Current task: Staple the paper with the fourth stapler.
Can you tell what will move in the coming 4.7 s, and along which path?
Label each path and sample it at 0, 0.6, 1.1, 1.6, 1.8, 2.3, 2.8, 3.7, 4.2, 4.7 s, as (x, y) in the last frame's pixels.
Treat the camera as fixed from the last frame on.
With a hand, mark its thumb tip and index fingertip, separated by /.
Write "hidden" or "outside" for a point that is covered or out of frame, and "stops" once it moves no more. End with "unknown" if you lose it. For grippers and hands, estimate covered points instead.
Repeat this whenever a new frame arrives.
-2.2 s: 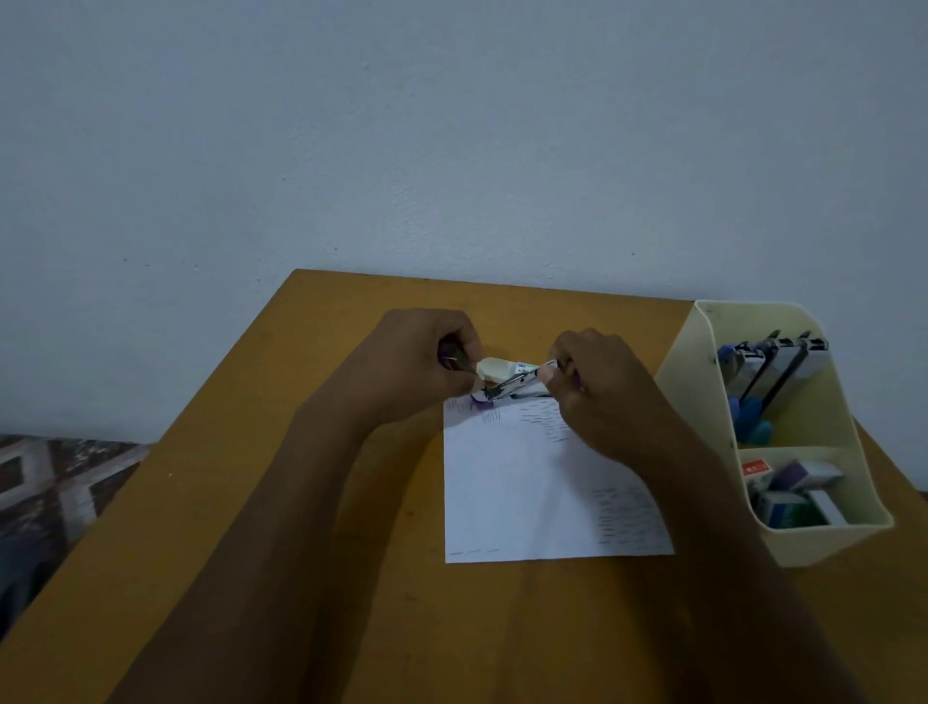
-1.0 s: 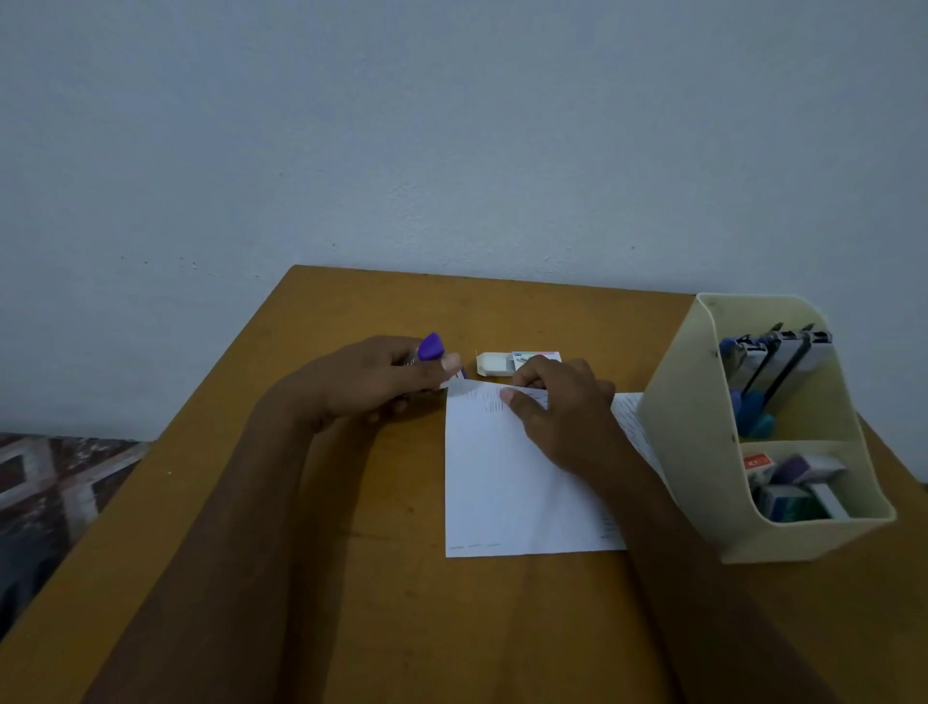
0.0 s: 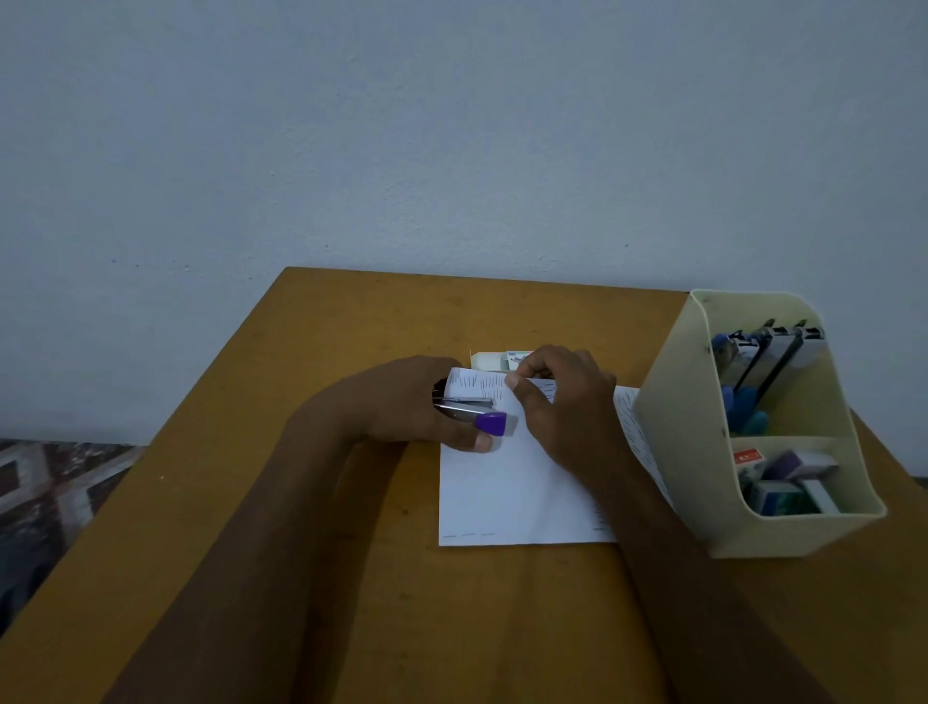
left hand: (489, 434)/(485, 393) (506, 416)/(487, 394) (507, 418)/(486, 402) (510, 418)/(489, 396) (506, 411)/(482, 405) (501, 429)/(483, 400) (498, 408)/(475, 400) stops

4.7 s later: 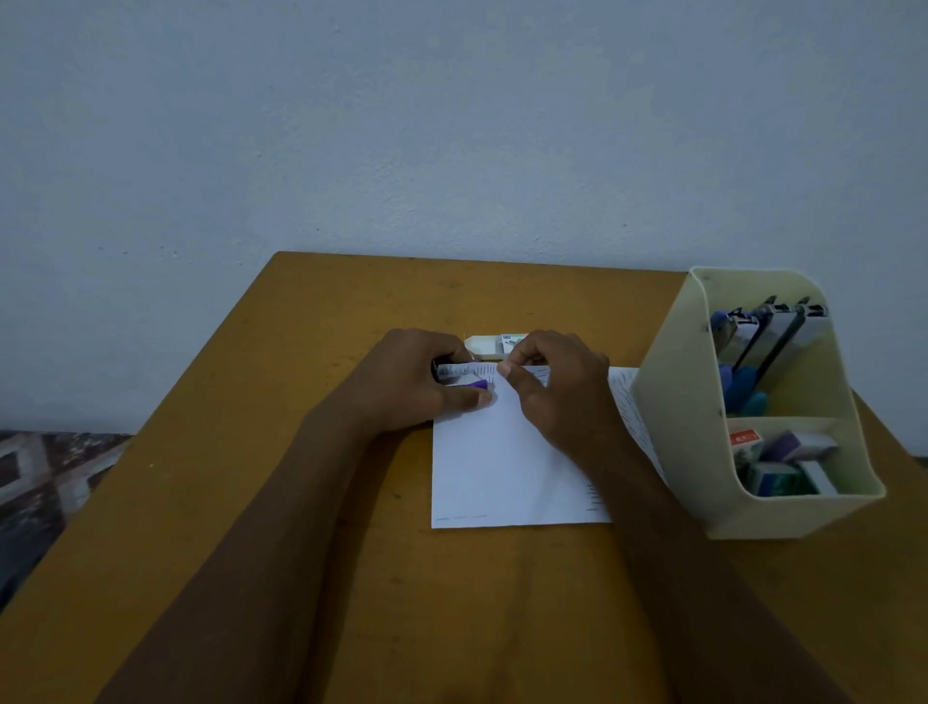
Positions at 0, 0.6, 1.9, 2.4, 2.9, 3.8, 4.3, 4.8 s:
purple stapler: (455, 380) (455, 378) (455, 382) (421, 336) (418, 350) (467, 365) (468, 368) (425, 343)
left hand: (495, 388)/(474, 380) (491, 383)/(474, 379) (494, 391)/(475, 375) (442, 342)/(430, 338) (434, 347)/(437, 346) (484, 358)/(484, 340) (484, 362)/(484, 345) (441, 336)/(448, 344)
right hand: (502, 362)/(512, 366) (503, 363)/(512, 365) (500, 362)/(511, 365) (502, 360)/(506, 351) (499, 371)/(501, 355) (503, 344)/(495, 334) (505, 347)/(495, 351) (494, 371)/(494, 346)

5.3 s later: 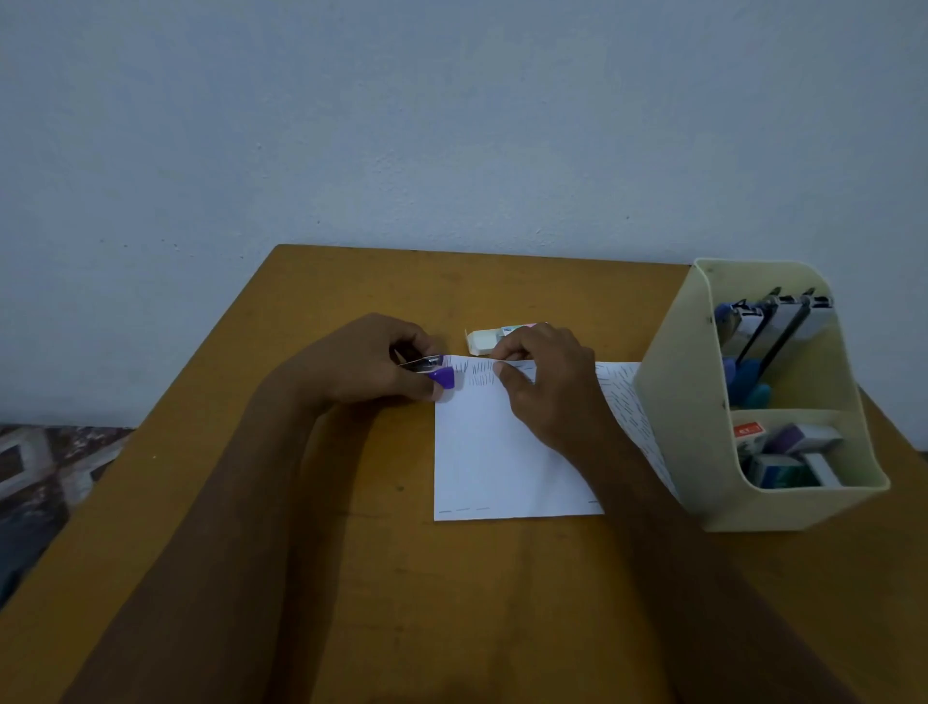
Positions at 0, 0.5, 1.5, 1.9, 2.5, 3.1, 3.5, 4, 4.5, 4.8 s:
purple stapler: (422, 367) (429, 372) (458, 371) (458, 371) (459, 371) (439, 370) (454, 370) (455, 370) (434, 372) (417, 337)
left hand: (453, 390)/(446, 363) (460, 381)/(451, 373) (497, 374)/(471, 379) (497, 376)/(469, 379) (502, 379)/(471, 375) (477, 387)/(456, 369) (490, 378)/(471, 367) (494, 377)/(463, 383) (457, 392)/(457, 354) (438, 351)/(427, 323)

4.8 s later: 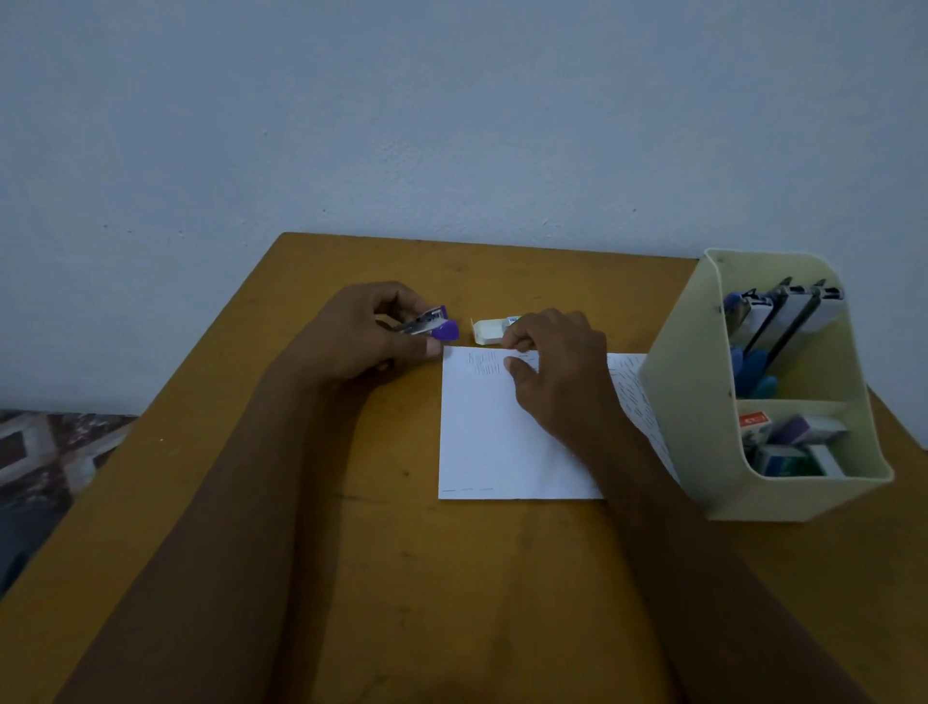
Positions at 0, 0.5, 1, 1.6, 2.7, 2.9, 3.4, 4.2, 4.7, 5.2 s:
purple stapler: (423, 325) (471, 299) (843, 229) (893, 294) (837, 332) (828, 338) stops
small white staple box: (499, 329) (499, 329) (499, 329) (499, 329) (499, 329) (499, 329) (515, 329) (524, 314) (533, 313) (541, 308)
left hand: (445, 339)/(434, 311) (486, 310)/(466, 266) (835, 244)/(879, 164) (897, 298)/(923, 230) (663, 257)/(668, 222) (539, 290)/(549, 266) (488, 335)/(477, 308) (494, 294)/(494, 289) (497, 290)/(499, 284) (512, 286)/(521, 288)
right hand: (509, 360)/(511, 345) (554, 355)/(539, 360) outside/(900, 302) (884, 341)/(875, 318) (808, 249)/(804, 249) (634, 295)/(616, 293) (536, 328)/(528, 280) (531, 327)/(529, 303) (536, 326)/(536, 301) (531, 318)/(543, 286)

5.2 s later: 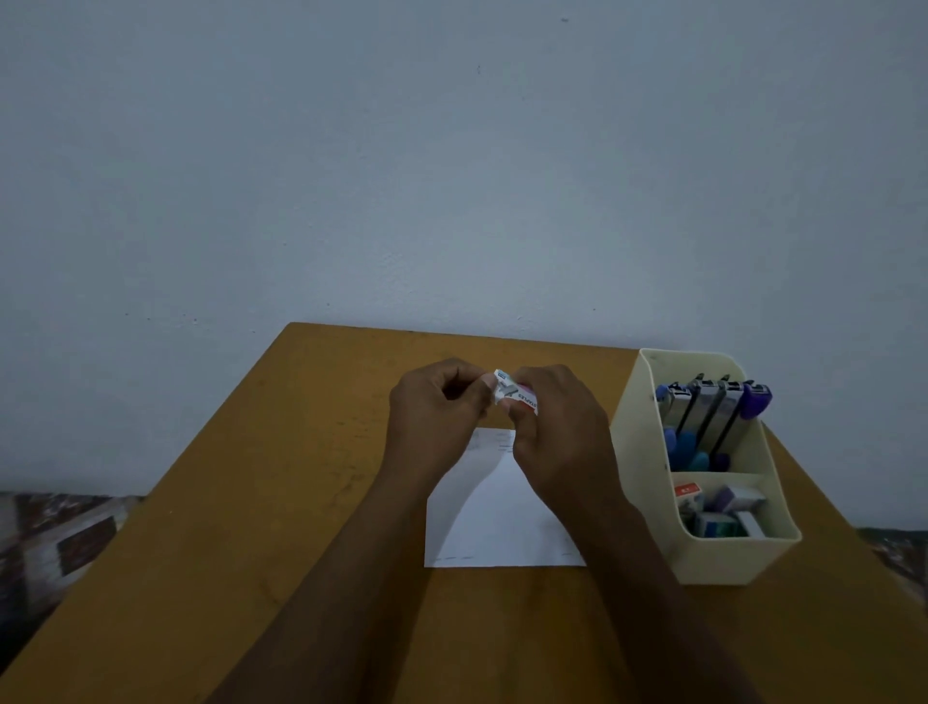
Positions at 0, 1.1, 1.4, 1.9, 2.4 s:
small white staple box: (513, 393) (749, 506) (758, 511) (751, 525) hidden
left hand: (489, 376)/(496, 377) (728, 477)/(740, 465) (737, 475)/(749, 463) (726, 504)/(737, 503) (556, 427)/(565, 429)
right hand: (505, 402)/(515, 375) (758, 499)/(736, 488) (762, 503)/(739, 491) (765, 507)/(739, 493) (626, 446)/(617, 452)

